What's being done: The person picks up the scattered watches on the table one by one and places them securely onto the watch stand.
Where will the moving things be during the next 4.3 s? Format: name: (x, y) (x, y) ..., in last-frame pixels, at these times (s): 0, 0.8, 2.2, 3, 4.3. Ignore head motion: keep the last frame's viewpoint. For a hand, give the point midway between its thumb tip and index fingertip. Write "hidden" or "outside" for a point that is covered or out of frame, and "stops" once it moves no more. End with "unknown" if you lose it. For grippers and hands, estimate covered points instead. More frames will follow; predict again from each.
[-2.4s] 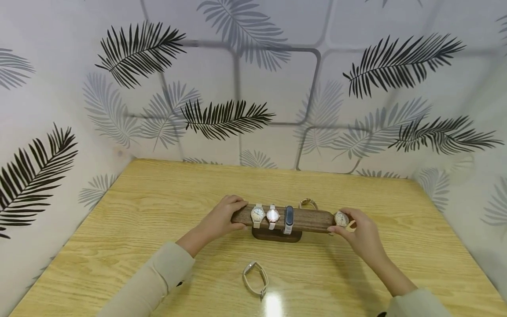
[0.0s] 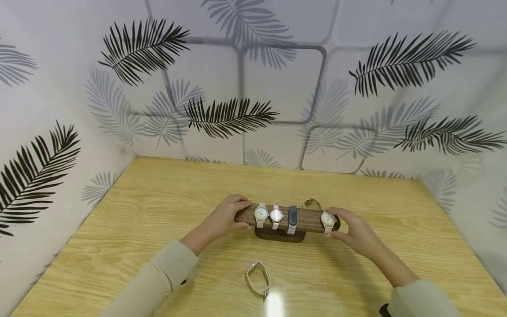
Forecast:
cream-strap watch with white dial: (328, 221) (319, 220) (308, 219) stops
beige-strap watch with cream dial: (257, 278) (257, 278) (257, 278) (257, 278) (251, 269)
right hand: (322, 218) (313, 218) (302, 217) (300, 215) (250, 264)

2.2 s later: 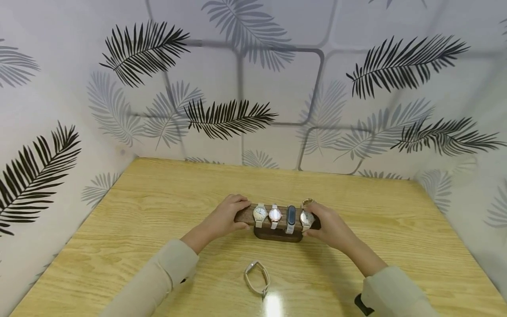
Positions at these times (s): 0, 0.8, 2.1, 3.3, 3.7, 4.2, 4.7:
beige-strap watch with cream dial: (257, 277) (257, 277) (250, 269) (312, 253) (328, 250) (347, 236) (343, 221)
right hand: (300, 217) (298, 215) (249, 263) (304, 246) (318, 242) (335, 230) (332, 215)

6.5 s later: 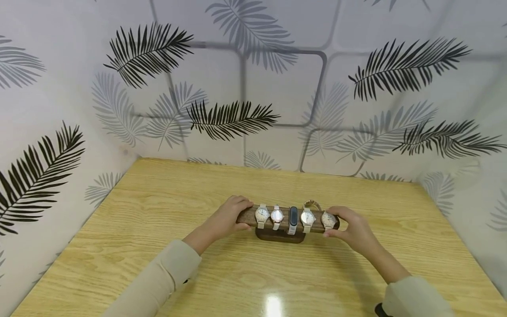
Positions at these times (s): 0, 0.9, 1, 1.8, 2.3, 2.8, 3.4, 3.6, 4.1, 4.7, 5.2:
white-strap watch with rose-gold case: (312, 205) (312, 205) (312, 205) (313, 206) (322, 206) (340, 206) (329, 202) (315, 209) (300, 220) (289, 216) (268, 204)
left hand: (255, 211) (254, 212) (254, 212) (253, 212) (254, 211) (257, 210) (284, 206) (295, 203) (297, 212) (290, 211) (270, 200)
right hand: (320, 218) (318, 209) (322, 202) (314, 200) (322, 201) (341, 194) (333, 192) (322, 197) (307, 208) (305, 205) (316, 206)

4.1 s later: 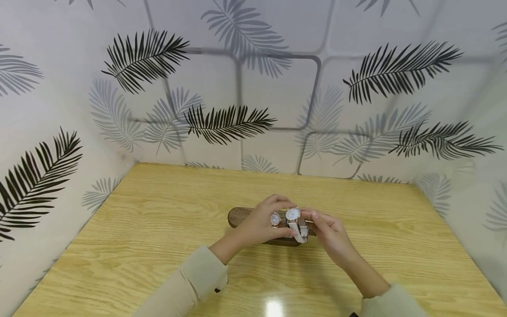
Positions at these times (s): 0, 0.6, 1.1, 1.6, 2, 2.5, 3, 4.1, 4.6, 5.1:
white-strap watch with rose-gold case: (296, 223) (286, 219) (265, 207) (238, 203) (224, 202) (218, 205) (226, 212) (234, 216) (234, 215) (242, 217)
left hand: (294, 214) (286, 214) (266, 203) (242, 201) (230, 199) (224, 202) (231, 209) (239, 212) (240, 211) (246, 213)
right hand: (304, 210) (301, 208) (313, 209) (314, 217) stops

